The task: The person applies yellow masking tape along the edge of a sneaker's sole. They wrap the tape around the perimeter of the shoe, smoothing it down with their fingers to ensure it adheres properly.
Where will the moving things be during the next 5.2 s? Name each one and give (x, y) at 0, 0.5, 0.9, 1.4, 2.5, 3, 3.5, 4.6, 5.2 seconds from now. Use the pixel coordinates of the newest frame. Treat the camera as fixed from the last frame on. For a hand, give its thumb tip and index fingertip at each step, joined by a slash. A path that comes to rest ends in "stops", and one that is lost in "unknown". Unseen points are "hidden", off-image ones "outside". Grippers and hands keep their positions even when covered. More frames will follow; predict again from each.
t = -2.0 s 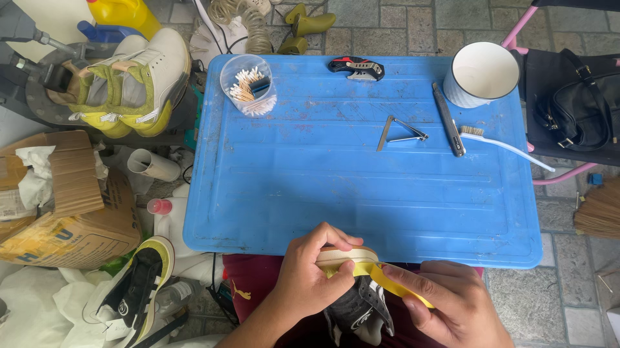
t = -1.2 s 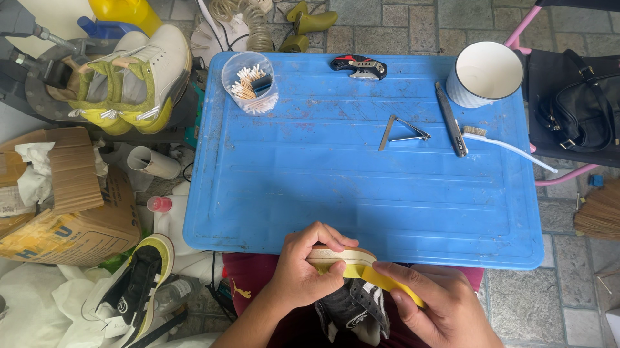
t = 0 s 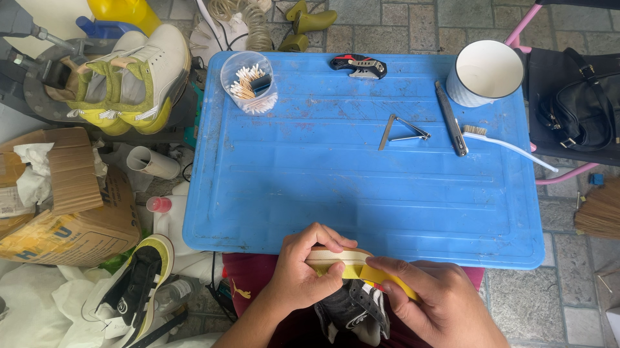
black sneaker with white stripes and brown sole: (349, 295) (349, 295) (349, 295) (349, 296) (346, 284) (340, 179) (336, 173) (341, 182) (341, 180)
roll of yellow masking tape: (389, 282) (391, 282) (390, 281) (388, 280) (389, 265) (338, 179) (335, 220) (344, 233) (349, 223)
left hand: (341, 261)/(335, 250) (343, 261)/(337, 250) (342, 262)/(336, 250) (341, 261)/(335, 250) (336, 250)/(338, 228) (285, 168)/(282, 146) (298, 209)/(286, 193) (300, 238)/(290, 213) (303, 228)/(288, 209)
right hand: (385, 288)/(371, 260) (385, 288)/(373, 260) (386, 288)/(374, 260) (387, 286)/(372, 258) (393, 278)/(396, 248) (362, 175)/(362, 162) (323, 201)/(327, 181) (338, 209)/(344, 205) (345, 197)/(349, 197)

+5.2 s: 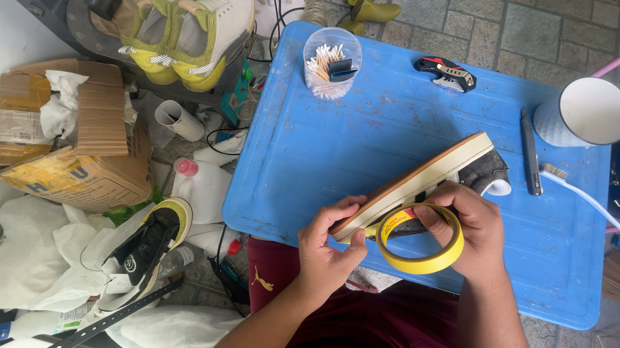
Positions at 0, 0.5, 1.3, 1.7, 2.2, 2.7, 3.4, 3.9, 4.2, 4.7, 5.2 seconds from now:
roll of yellow masking tape: (419, 238) (427, 231) (431, 229) (431, 234) (424, 244) (425, 242) (439, 231) (438, 233) (437, 233) (436, 232) (450, 227)
left hand: (364, 231)/(355, 208) (366, 228)/(357, 206) (373, 226)/(361, 204) (373, 227)/(360, 204) (377, 223)/(360, 205) (371, 225)/(358, 206) (372, 223)/(361, 206) (377, 220)/(363, 203) (369, 217)/(362, 203) (379, 217)/(378, 190) (381, 215)/(378, 191)
right hand: (420, 209)/(425, 211) (431, 203)/(437, 207) (438, 197)/(454, 209) (434, 199)/(442, 202) (414, 211)/(429, 191) (430, 209)/(438, 198) (450, 198)/(455, 197) (449, 203)/(454, 199) (449, 203)/(453, 201) (449, 201)/(455, 199) (463, 193)/(471, 193)

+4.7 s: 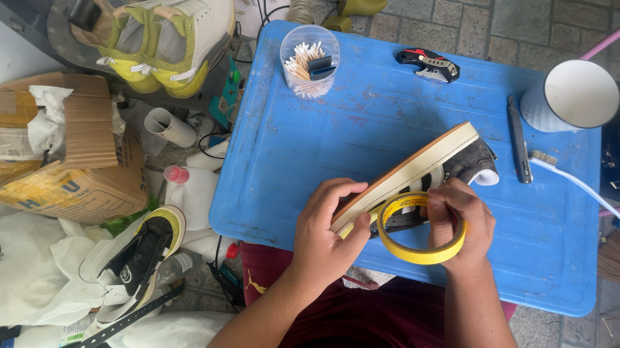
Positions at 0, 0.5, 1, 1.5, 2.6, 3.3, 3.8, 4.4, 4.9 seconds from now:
roll of yellow masking tape: (421, 227) (434, 222) (434, 218) (434, 221) (429, 226) (430, 225) (430, 226) (437, 224) (450, 217)
left hand: (363, 214)/(360, 188) (365, 213)/(360, 189) (365, 214)/(359, 190) (368, 211)/(358, 191) (377, 208)/(358, 194) (368, 198)/(361, 189) (379, 207)/(375, 182) (381, 207)/(373, 186) (381, 209)/(372, 188)
right hand: (433, 195)/(438, 193) (446, 186)/(453, 186) (447, 188)/(454, 181) (445, 190)/(454, 185) (441, 196)/(457, 189) (434, 193)/(443, 187) (432, 194)/(445, 186) (434, 196)/(453, 192) (453, 193)/(467, 188)

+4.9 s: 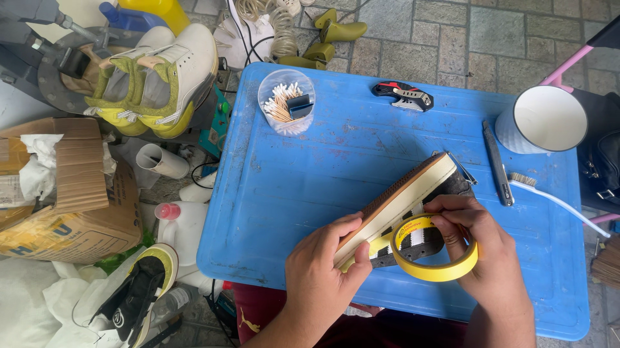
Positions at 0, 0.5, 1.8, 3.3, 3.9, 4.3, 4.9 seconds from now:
black sneaker with white stripes and brown sole: (399, 217) (400, 218) (403, 216) (403, 217) (396, 225) (386, 236) (387, 237)
left hand: (365, 244)/(354, 224) (366, 246)/(354, 226) (376, 234)/(355, 224) (380, 233)/(371, 207) (382, 239)/(373, 215) (331, 276)/(320, 249) (325, 266)/(317, 241)
right hand: (435, 222)/(447, 218) (436, 221)/(448, 220) (433, 222)/(445, 220) (425, 222)/(460, 205) (422, 223)/(435, 205) (424, 228)/(434, 218) (425, 230)/(434, 219)

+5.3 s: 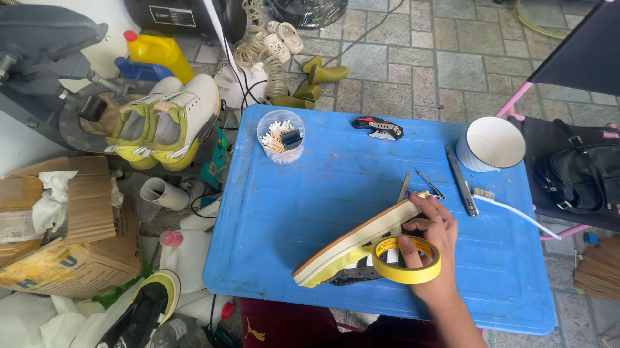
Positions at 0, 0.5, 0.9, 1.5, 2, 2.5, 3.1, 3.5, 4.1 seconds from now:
black sneaker with white stripes and brown sole: (366, 246) (365, 247) (371, 242) (372, 251) (373, 255) (377, 256) (379, 250) stops
roll of yellow masking tape: (406, 259) (407, 262) (403, 270) (408, 295) (415, 294) (412, 299) (415, 294) (418, 292) (422, 291)
left hand: (311, 276)/(305, 252) (327, 293)/(324, 268) (348, 251)/(343, 227) (353, 283)/(351, 248) (354, 282)/(351, 253) (351, 275)/(352, 250) (360, 275)/(354, 249) (363, 273)/(354, 247) (367, 270)/(355, 247)
right hand: (400, 236)/(407, 228) (402, 239)/(408, 229) (400, 248)/(405, 236) (413, 267)/(420, 265) (418, 270)/(427, 267) (420, 275)/(428, 274) (424, 270)/(431, 270) (427, 268)/(436, 272) (432, 266)/(440, 270)

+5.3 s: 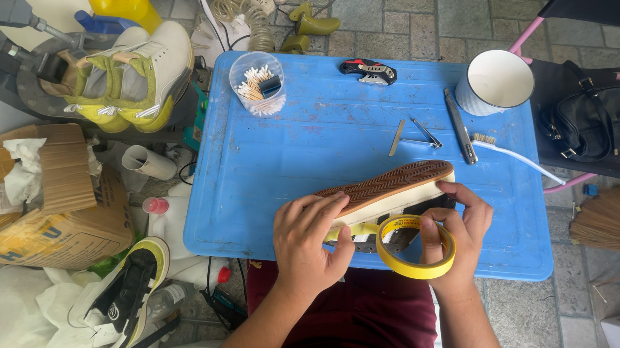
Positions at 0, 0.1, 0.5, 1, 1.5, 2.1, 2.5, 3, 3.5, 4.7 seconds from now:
left hand: (347, 227)/(344, 195) (351, 229)/(344, 196) (360, 226)/(346, 198) (361, 217)/(344, 194) (362, 228)/(347, 196) (366, 227)/(358, 201) (368, 226)/(357, 200) (370, 225)/(356, 200) (376, 222)/(357, 204) (380, 223)/(359, 200)
right hand: (422, 216)/(425, 218) (422, 216)/(425, 219) (426, 218)/(432, 221) (426, 209)/(428, 215) (429, 212)/(432, 222) (432, 215)/(442, 223) (428, 215)/(437, 218) (434, 206)/(438, 211) (438, 212)/(437, 215) (416, 218)/(434, 222)

